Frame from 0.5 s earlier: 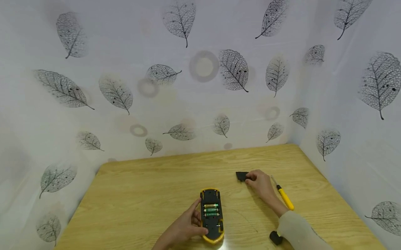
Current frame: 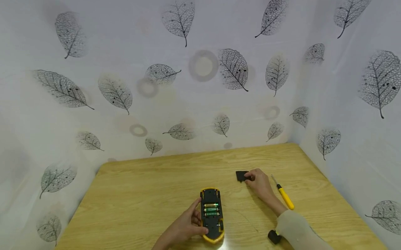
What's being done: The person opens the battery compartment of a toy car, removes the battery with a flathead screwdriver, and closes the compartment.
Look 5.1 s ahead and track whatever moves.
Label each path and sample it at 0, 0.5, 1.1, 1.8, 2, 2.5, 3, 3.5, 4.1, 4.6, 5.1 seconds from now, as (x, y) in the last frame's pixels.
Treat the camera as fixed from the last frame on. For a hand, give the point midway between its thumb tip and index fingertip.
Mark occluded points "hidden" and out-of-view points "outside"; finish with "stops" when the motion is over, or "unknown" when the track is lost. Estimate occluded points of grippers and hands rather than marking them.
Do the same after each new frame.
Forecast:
yellow-handled screwdriver: (283, 193) (283, 193) (283, 193) (283, 193) (282, 193) (283, 192) (283, 192) (283, 190) (281, 182) (272, 181) (253, 194)
right hand: (245, 180) (245, 180) (253, 177) (278, 185) (280, 188) (281, 191) (284, 194) (285, 193) (283, 185) (271, 183) (252, 196)

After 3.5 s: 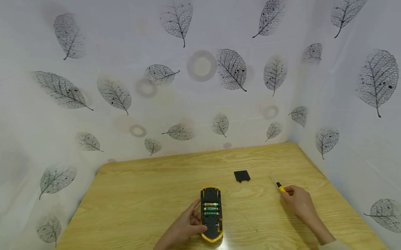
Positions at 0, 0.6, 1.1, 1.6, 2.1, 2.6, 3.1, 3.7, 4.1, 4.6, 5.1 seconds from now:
yellow-handled screwdriver: (282, 190) (280, 182) (271, 181) (252, 194) (246, 196) (243, 197) (237, 197) (233, 197) (231, 197) (235, 195) (238, 196)
right hand: (284, 192) (282, 184) (270, 182) (251, 196) (245, 197) (241, 199) (234, 199) (231, 200) (229, 198) (232, 196) (236, 198)

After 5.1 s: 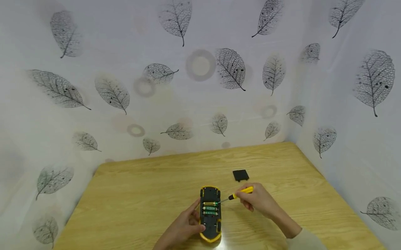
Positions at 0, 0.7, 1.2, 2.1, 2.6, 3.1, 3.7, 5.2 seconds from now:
yellow-handled screwdriver: (237, 195) (239, 197) (238, 195) (219, 188) (216, 189) (208, 185) (202, 186) (211, 182)
right hand: (235, 197) (238, 199) (239, 196) (218, 187) (215, 189) (207, 185) (199, 184) (208, 178)

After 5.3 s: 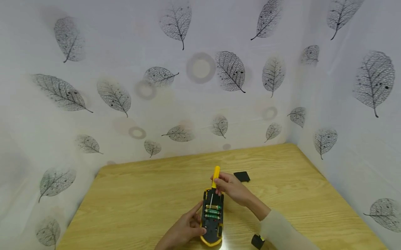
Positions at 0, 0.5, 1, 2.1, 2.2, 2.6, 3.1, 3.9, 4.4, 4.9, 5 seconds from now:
yellow-handled screwdriver: (214, 184) (229, 190) (231, 195) (231, 201) (232, 201) (235, 201) (237, 201) (237, 202) (238, 202) (242, 201) (244, 200)
right hand: (212, 180) (227, 186) (229, 192) (229, 200) (230, 199) (235, 198) (238, 198) (239, 199) (240, 200) (244, 198) (246, 197)

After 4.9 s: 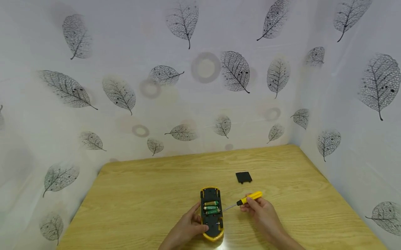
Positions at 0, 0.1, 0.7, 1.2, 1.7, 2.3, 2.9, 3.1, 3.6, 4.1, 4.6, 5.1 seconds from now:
yellow-handled screwdriver: (244, 201) (246, 200) (264, 196) (276, 194) (278, 190) (275, 186) (271, 180) stops
right hand: (247, 198) (249, 197) (267, 193) (278, 191) (281, 187) (277, 183) (273, 175) (272, 172) (271, 173) (271, 173) (272, 173) (275, 171)

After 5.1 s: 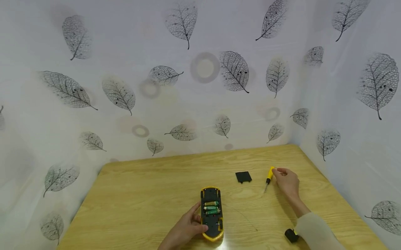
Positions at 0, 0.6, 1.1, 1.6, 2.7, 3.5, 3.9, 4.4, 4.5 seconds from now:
green AA battery: (212, 212) (212, 212) (212, 212) (212, 212) (212, 212) (213, 212) (215, 206) (228, 198) (233, 197)
right hand: (275, 171) (260, 177) (245, 189) (228, 201) (217, 211) (216, 212) (218, 206) (232, 198) (236, 197)

